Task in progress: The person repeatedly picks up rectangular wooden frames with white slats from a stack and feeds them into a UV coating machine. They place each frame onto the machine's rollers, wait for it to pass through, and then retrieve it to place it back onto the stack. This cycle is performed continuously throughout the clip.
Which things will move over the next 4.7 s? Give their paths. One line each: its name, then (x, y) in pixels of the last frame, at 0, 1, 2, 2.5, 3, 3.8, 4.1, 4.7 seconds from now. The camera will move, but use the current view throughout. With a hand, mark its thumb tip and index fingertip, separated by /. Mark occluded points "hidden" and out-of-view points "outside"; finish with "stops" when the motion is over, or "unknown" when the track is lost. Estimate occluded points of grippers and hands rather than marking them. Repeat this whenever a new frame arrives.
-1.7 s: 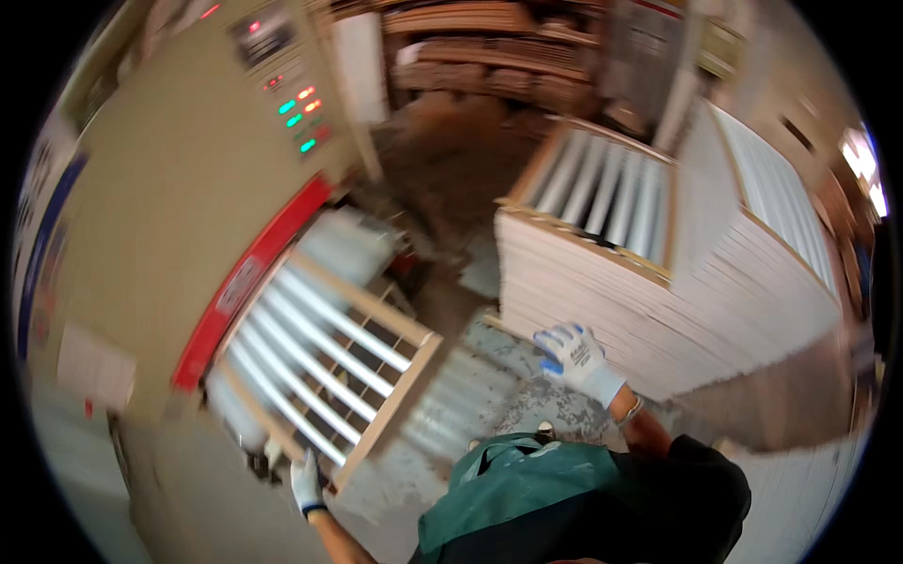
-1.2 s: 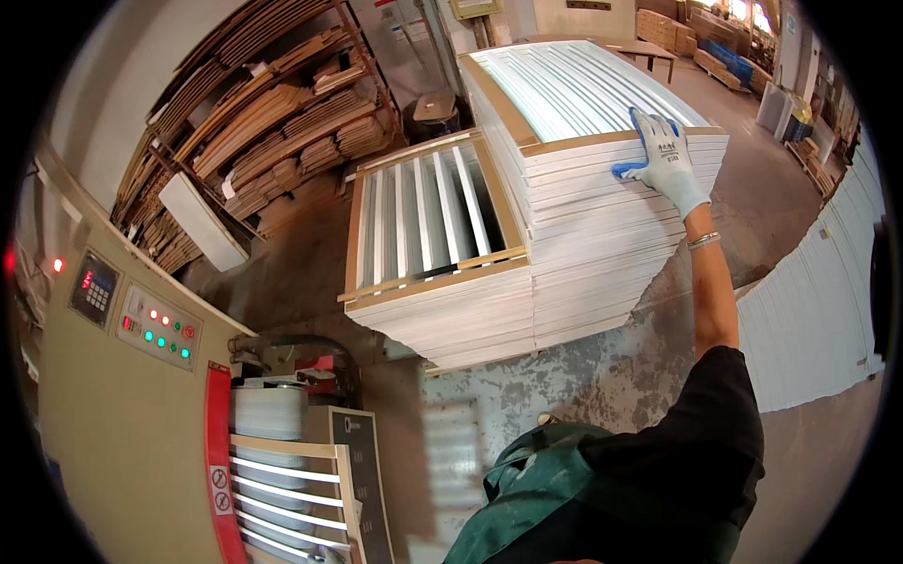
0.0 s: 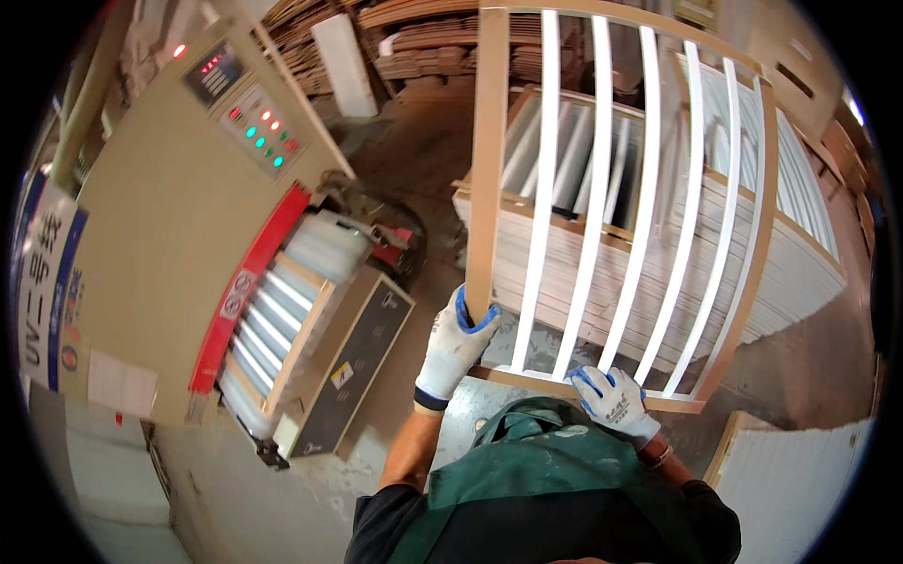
wooden frame with white slats: (632, 197) (441, 350) (418, 319) (396, 313) (420, 309) (499, 344) stops
wooden frame with white slats: (769, 155) (769, 155) (769, 155) (769, 155) (817, 215) (795, 258) (747, 246) (633, 342)
left hand: (495, 313)/(480, 290) (452, 458)/(453, 459) (427, 423)/(442, 434) (398, 407)/(406, 418) (432, 364)/(415, 358) (702, 288)/(696, 286) (639, 323)/(628, 311) (614, 462)/(611, 463)
right hand: (585, 397)/(574, 378) (538, 409)/(514, 413) (501, 370)/(481, 369) (670, 279)/(672, 257) (796, 262)/(818, 251) (724, 364)/(738, 347) (696, 381)/(703, 363) (681, 396)/(674, 387)

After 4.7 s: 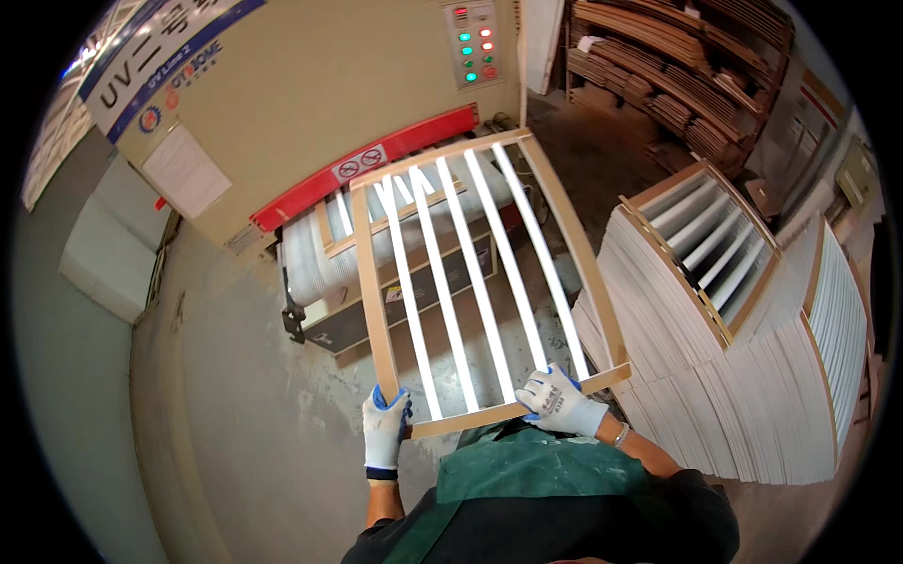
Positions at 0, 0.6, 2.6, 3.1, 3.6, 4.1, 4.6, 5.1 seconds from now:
wooden frame with white slats: (477, 275) (471, 307) (469, 265) (435, 243) stops
wooden frame with white slats: (840, 324) (840, 324) hidden (833, 442) (768, 346) (557, 353) (507, 363) (487, 332)
left hand: (405, 393)/(403, 396) (427, 424)/(428, 430) (580, 332)/(577, 319) (779, 406)/(779, 403) (648, 403)/(646, 391) (479, 448)/(477, 448) (438, 453)/(438, 456) (420, 423)/(429, 436)

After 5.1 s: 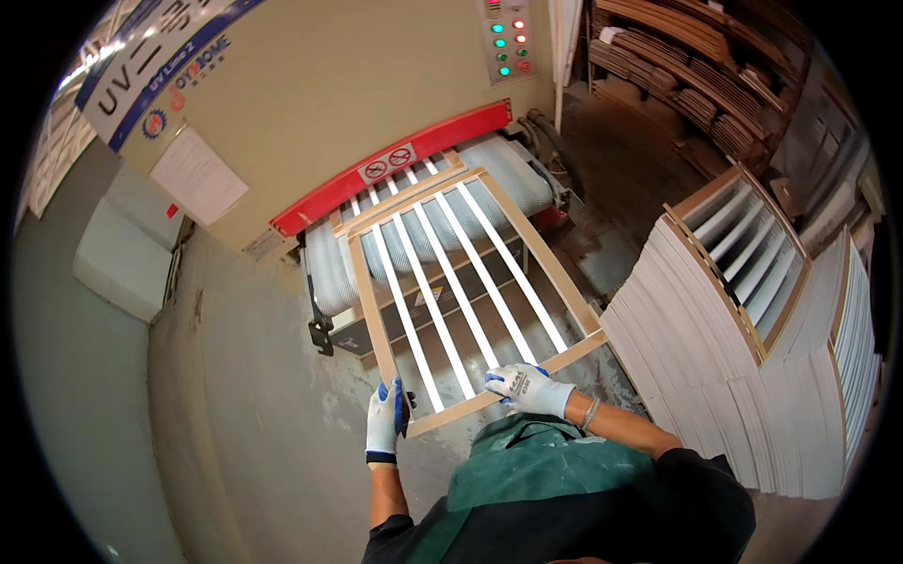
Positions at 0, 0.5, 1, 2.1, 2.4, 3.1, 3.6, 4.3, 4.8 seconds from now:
wooden frame with white slats: (457, 289) (450, 271) (427, 264) (401, 214) (401, 214) (401, 214) (401, 214) (401, 214) hidden
wooden frame with white slats: (856, 338) (856, 338) (856, 338) (815, 403) (799, 379) (522, 303) (440, 338) (418, 302) (416, 284)
left hand: (396, 381)/(405, 395) (389, 376)/(397, 396) (366, 349)/(372, 356) (764, 341)/(759, 339) (705, 360)/(706, 331) (426, 419)/(420, 411) (379, 452)/(374, 456) (364, 403)/(361, 408) (357, 375)/(354, 380)
right hand: (502, 402)/(488, 386) (503, 381)/(490, 359) (765, 380)/(789, 365) (734, 496)/(758, 471) (690, 490)/(705, 462) (551, 456)/(529, 440) (495, 465)/(471, 448) (471, 419)/(453, 401) (500, 415)/(493, 385)

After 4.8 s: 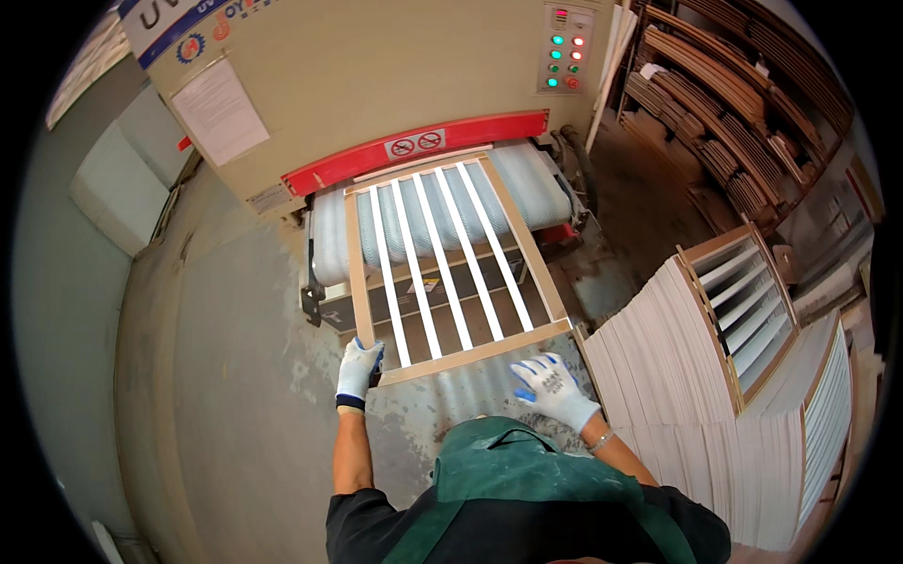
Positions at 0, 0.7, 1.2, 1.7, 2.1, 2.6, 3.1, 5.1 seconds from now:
wooden frame with white slats: (444, 261) (432, 224) (430, 190) (430, 190) (430, 190) (430, 190) (430, 190) hidden
wooden frame with white slats: (827, 420) (834, 435) (822, 450) (800, 451) (754, 362) (555, 308) (484, 305) (444, 192)
wooden frame with white slats: hidden hidden hidden (819, 433) (819, 433) (819, 433) (819, 433) (810, 452)
left hand: (380, 344)/(375, 348) (387, 274)/(370, 257) (680, 328)/(676, 328) (740, 396)/(734, 398) (646, 359)/(646, 347) (452, 375)/(449, 373) (394, 382)/(391, 382) (410, 322)/(421, 342)
right hand: (518, 396)/(514, 368) (768, 467)/(800, 466) (764, 477)/(783, 477) (702, 515)/(720, 504) (679, 485)/(699, 453) (575, 428)/(559, 397) (521, 413)/(497, 388) unknown

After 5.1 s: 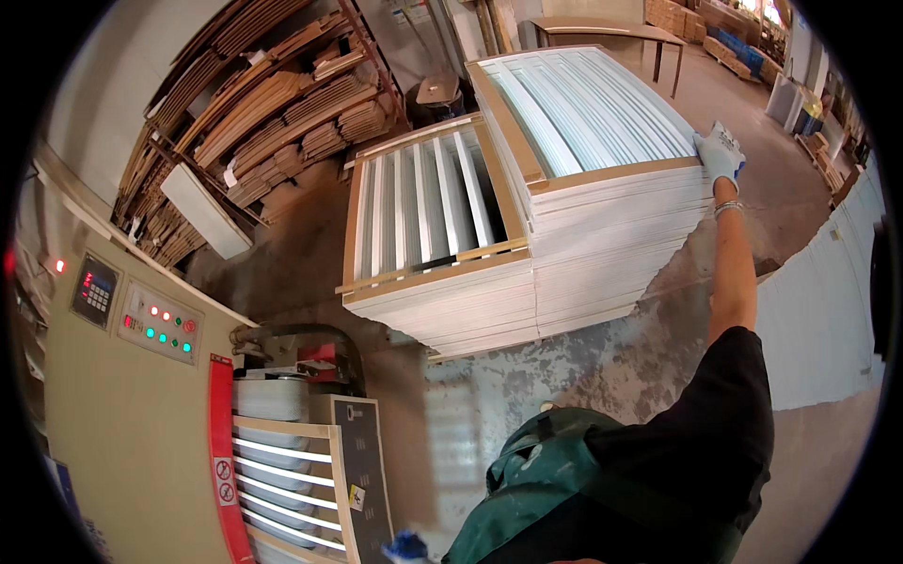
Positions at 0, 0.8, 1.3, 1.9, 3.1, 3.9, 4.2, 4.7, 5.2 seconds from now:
wooden frame with white slats: (586, 110) (575, 166) (406, 290) (353, 531) (315, 526) (245, 507) stops
wooden frame with white slats: hidden (579, 117) (579, 117) (579, 117) (579, 117) (595, 107) (572, 117) (580, 125) (490, 201)
left hand: (380, 539)/(398, 533) (475, 232)/(456, 245) (399, 447)/(393, 450) outside outside (332, 545)/(332, 549) (393, 387)/(398, 383) (444, 186)/(447, 195) (418, 345)/(428, 361)
right hand: (691, 134)/(708, 125) (711, 250)/(711, 240) (597, 296)/(596, 260) (452, 451)/(436, 437) (417, 434)/(402, 407) (684, 135)/(702, 114) (686, 144)/(701, 140) (676, 200)/(695, 176) (664, 248)/(659, 225)

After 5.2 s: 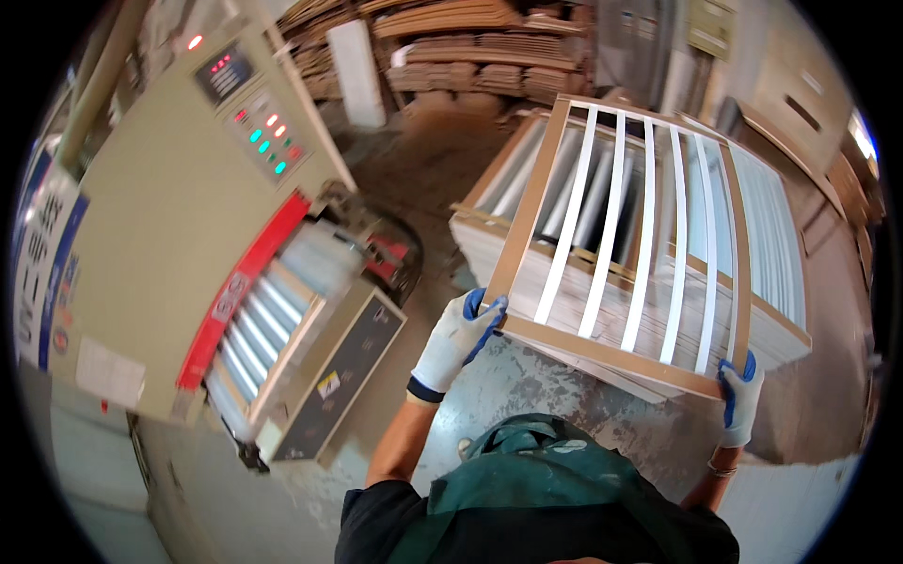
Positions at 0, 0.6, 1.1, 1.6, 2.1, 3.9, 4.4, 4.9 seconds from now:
wooden frame with white slats: (638, 233) (359, 352) (319, 397) (301, 382) (297, 370) (258, 329) stops
wooden frame with white slats: (748, 226) (748, 226) (748, 226) (748, 226) (748, 226) (691, 260) (442, 290) (323, 408)
left hand: (504, 300)/(501, 318) (365, 475)/(368, 483) (350, 508)/(355, 515) (326, 487)/(333, 496) (314, 466)/(320, 475) (569, 280)/(552, 276) (376, 418)/(371, 421) (345, 522)/(345, 529)
right hand: (724, 369)/(733, 349) (513, 357)/(507, 330) (446, 376)/(443, 360) (423, 369)/(422, 344) (476, 365)/(476, 344) (736, 404)/(741, 394) (593, 368)/(601, 335) (462, 401)/(458, 375)

